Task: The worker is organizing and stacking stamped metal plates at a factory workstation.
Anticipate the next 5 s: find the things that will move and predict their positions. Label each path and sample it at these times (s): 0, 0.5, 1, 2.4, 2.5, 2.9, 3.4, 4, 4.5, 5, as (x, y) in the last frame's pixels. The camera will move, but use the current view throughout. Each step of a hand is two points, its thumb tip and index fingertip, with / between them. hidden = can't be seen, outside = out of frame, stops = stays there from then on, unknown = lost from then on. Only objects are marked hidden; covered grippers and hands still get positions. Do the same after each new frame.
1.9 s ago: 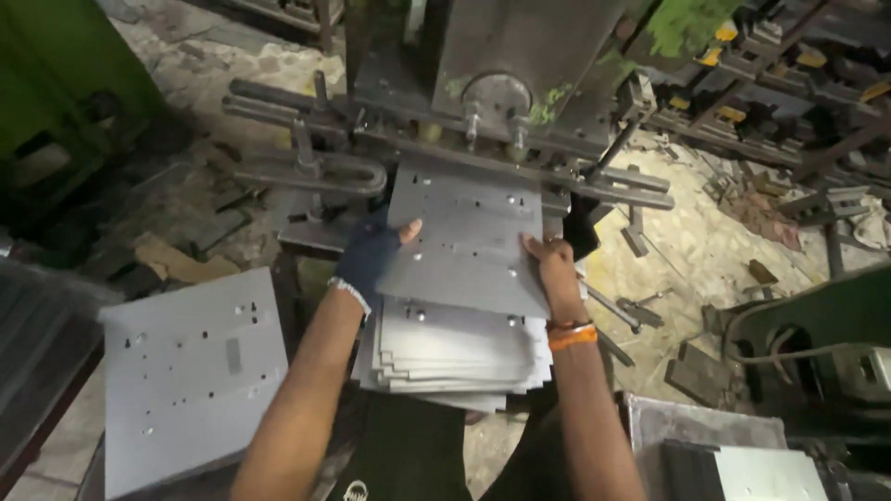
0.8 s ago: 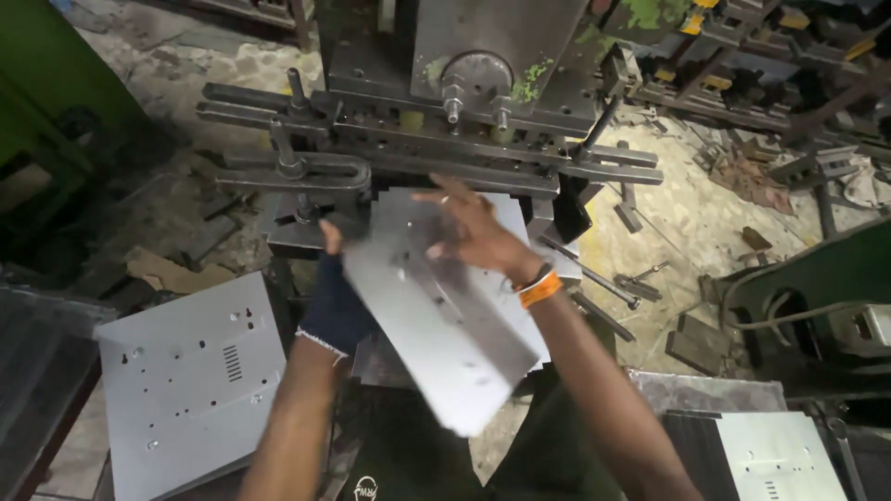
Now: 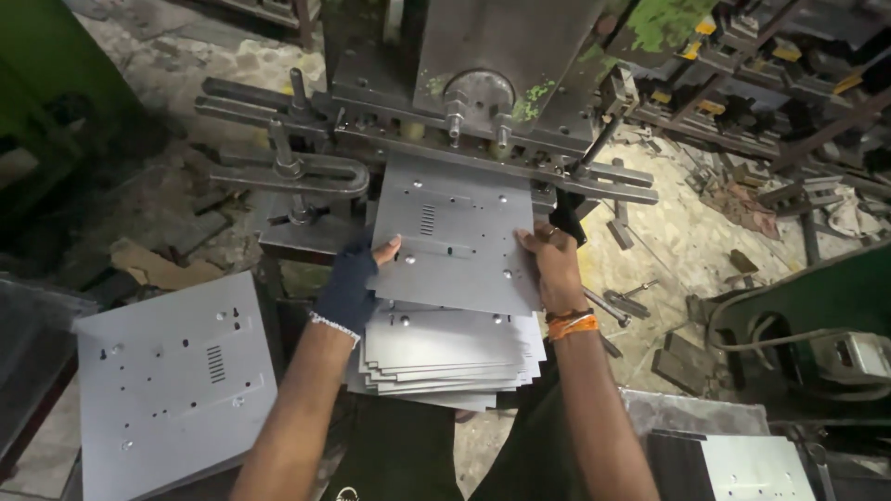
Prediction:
stamped metal plate: (457, 234) (442, 230) (438, 259) (435, 309) (435, 309) (435, 309) (435, 309) hidden hidden hidden
stamped metal plate: (175, 383) (175, 383) (175, 383) (328, 324) (393, 303) (446, 247) (441, 243) (436, 275) (436, 317) (444, 241)
left hand: (396, 241)/(399, 235) (379, 232)/(379, 221) (353, 255)/(348, 242) (256, 380)/(246, 328) (329, 338)/(336, 317) (391, 239)/(375, 252) (379, 232)/(382, 231) (325, 253)/(386, 264) (390, 319)/(403, 304) (400, 211)/(369, 207)
right hand: (518, 235)/(515, 230) (507, 226)/(508, 223) (505, 251)/(507, 250) (406, 341)/(421, 318) (462, 312)/(480, 289) (508, 245)/(504, 247) (504, 242)/(510, 238) (486, 265)/(503, 264) (417, 297)/(428, 249) (507, 241)/(509, 248)

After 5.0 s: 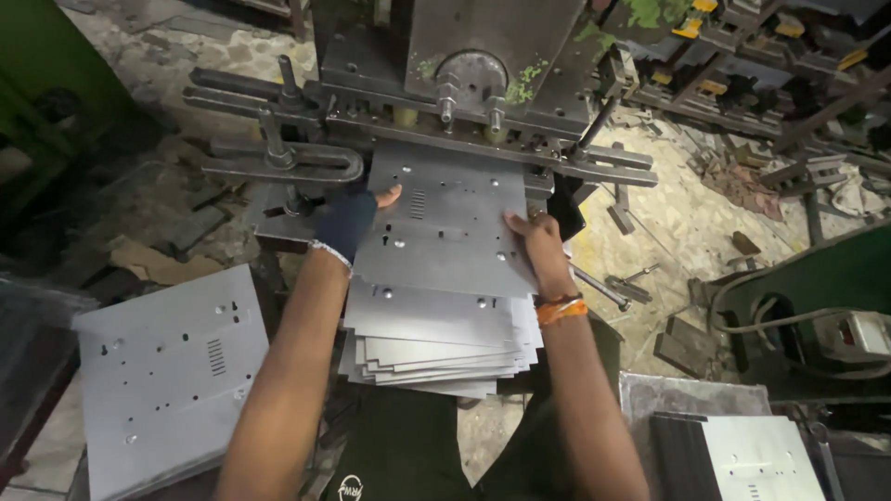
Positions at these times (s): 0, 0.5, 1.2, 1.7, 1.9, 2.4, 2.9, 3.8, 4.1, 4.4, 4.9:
stamped metal plate: (445, 218) (436, 218) (430, 295) (430, 295) (430, 295) (430, 295) (430, 295) (430, 295) hidden hidden hidden
stamped metal plate: (174, 379) (174, 379) (174, 379) (185, 383) (177, 379) (386, 300) (450, 225) (447, 218) (432, 259) (441, 288) (452, 227)
left hand: (401, 189)/(370, 187) (388, 184)/(359, 168) (284, 250)/(278, 242) (109, 410)/(109, 448) (94, 400)/(91, 436) (323, 315)/(318, 290) (402, 209)/(380, 210) (393, 195)/(371, 169) (394, 248)/(382, 217) (366, 259)/(390, 275) (403, 203)/(399, 209)
right hand: (509, 217)/(512, 225) (497, 210)/(494, 213) (507, 239)/(521, 213) (235, 414)/(255, 374) (225, 409)/(250, 367) (452, 320)/(471, 287) (511, 222)/(516, 240) (499, 211)/(513, 208) (480, 238)/(485, 207) (407, 278)/(400, 220) (517, 229)/(520, 222)

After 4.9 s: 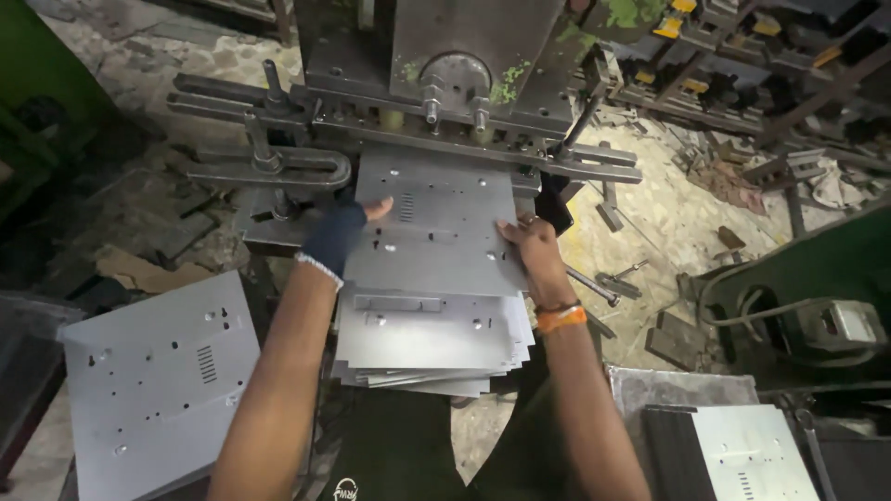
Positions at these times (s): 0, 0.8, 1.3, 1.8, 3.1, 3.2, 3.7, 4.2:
stamped metal plate: (436, 223) (426, 218) (425, 298) (425, 298) (425, 298) (425, 298) (425, 298) hidden
stamped metal plate: (164, 385) (164, 385) (164, 385) (181, 387) (438, 226) (432, 223) (431, 221) (426, 251)
left hand: (388, 201)/(385, 208) (377, 194)/(371, 188) (287, 248)/(277, 236) (118, 423)/(84, 457) (382, 209)/(375, 216) (377, 208)/(365, 216) (373, 204)/(369, 213) (324, 221)/(373, 223)
right hand: (501, 223)/(504, 216) (487, 216)/(486, 207) (491, 244)/(506, 212) (233, 416)/(247, 393) (502, 232)/(514, 240) (494, 230)/(500, 227) (494, 231)/(501, 235) (479, 255)/(497, 236)

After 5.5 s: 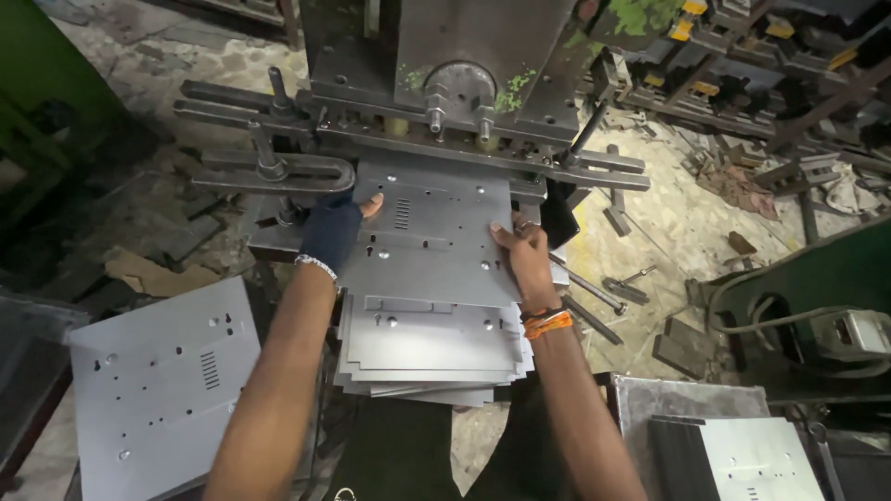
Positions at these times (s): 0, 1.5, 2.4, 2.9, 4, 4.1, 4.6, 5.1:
stack of stamped metal plates: hidden (438, 290) (445, 305) (451, 322) (484, 357) (491, 359) (506, 361) (499, 355)
left hand: (381, 198)/(367, 199) (403, 266)/(358, 235) (420, 272)/(384, 240) (439, 289)/(399, 229) (480, 312)/(459, 251) (489, 316)/(467, 255) (496, 286)/(468, 269) (499, 243)/(456, 276)
right hand: (493, 226)/(490, 215) (488, 291)/(500, 274) (514, 289)/(499, 289) (521, 310)/(511, 306) (551, 365)/(547, 352) (559, 367)/(554, 355) (573, 363)/(581, 351) (572, 342)/(569, 338)

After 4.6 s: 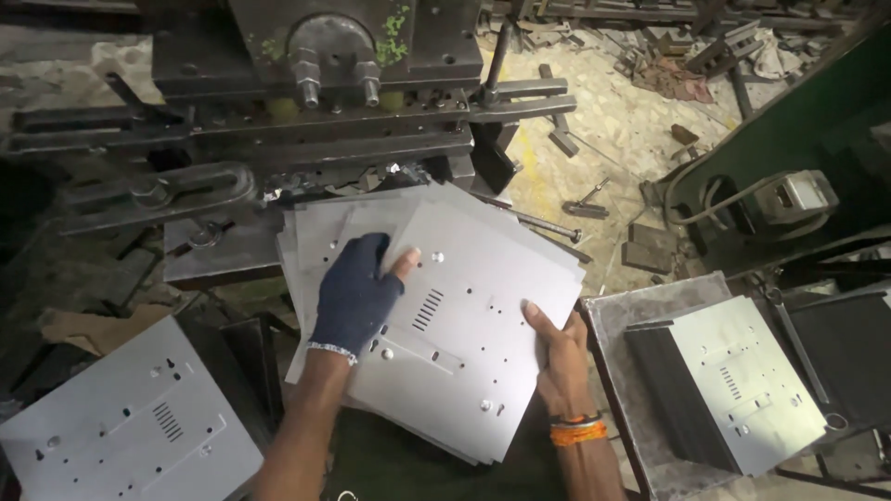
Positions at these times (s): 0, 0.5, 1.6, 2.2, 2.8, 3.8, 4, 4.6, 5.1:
stack of stamped metal plates: (459, 327) (454, 322) (387, 291) (377, 286) (329, 291) (519, 348) (585, 404) (720, 392) (735, 377)
left hand: (423, 255)/(394, 244) (417, 208)/(389, 253) (241, 313)/(236, 261) (241, 301)/(244, 266) (243, 297)/(240, 261) (405, 305)/(418, 302) (500, 351)/(512, 348) (664, 394)/(634, 411) (684, 365)/(694, 391)
right hand: (529, 308)/(537, 292) (523, 288)/(522, 283) (481, 298)/(509, 255) (466, 296)/(490, 261) (441, 304)/(452, 278) (575, 368)/(576, 355) (645, 389)/(631, 404) (752, 375)/(769, 384) (717, 358)/(744, 355)

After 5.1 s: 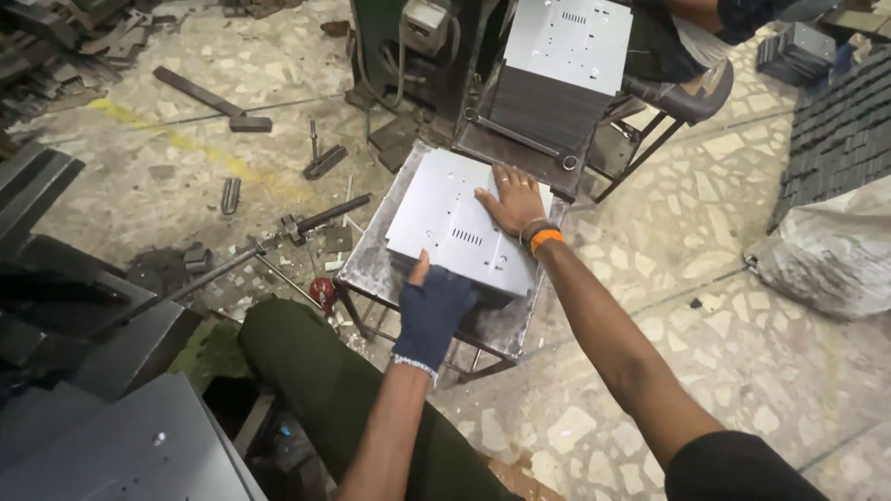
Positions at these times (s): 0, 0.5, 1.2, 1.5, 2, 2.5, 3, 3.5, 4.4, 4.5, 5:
stack of stamped metal plates: (125, 456) (125, 456) (125, 456) (125, 456) (125, 456) outside outside outside outside outside outside
left hand: (422, 256)/(443, 269) (421, 246)/(435, 279) (416, 254)/(435, 275) (398, 294)/(422, 294) outside outside outside outside outside outside outside
right hand: (478, 193)/(498, 166) (474, 188)/(504, 170) (478, 185)/(510, 168) (456, 209)/(471, 170) (220, 437)/(230, 376) (121, 431)/(139, 378) (97, 429)/(116, 378) (98, 426)/(126, 382) (102, 430)/(139, 394) (112, 426)/(148, 390) (141, 437)/(159, 422)

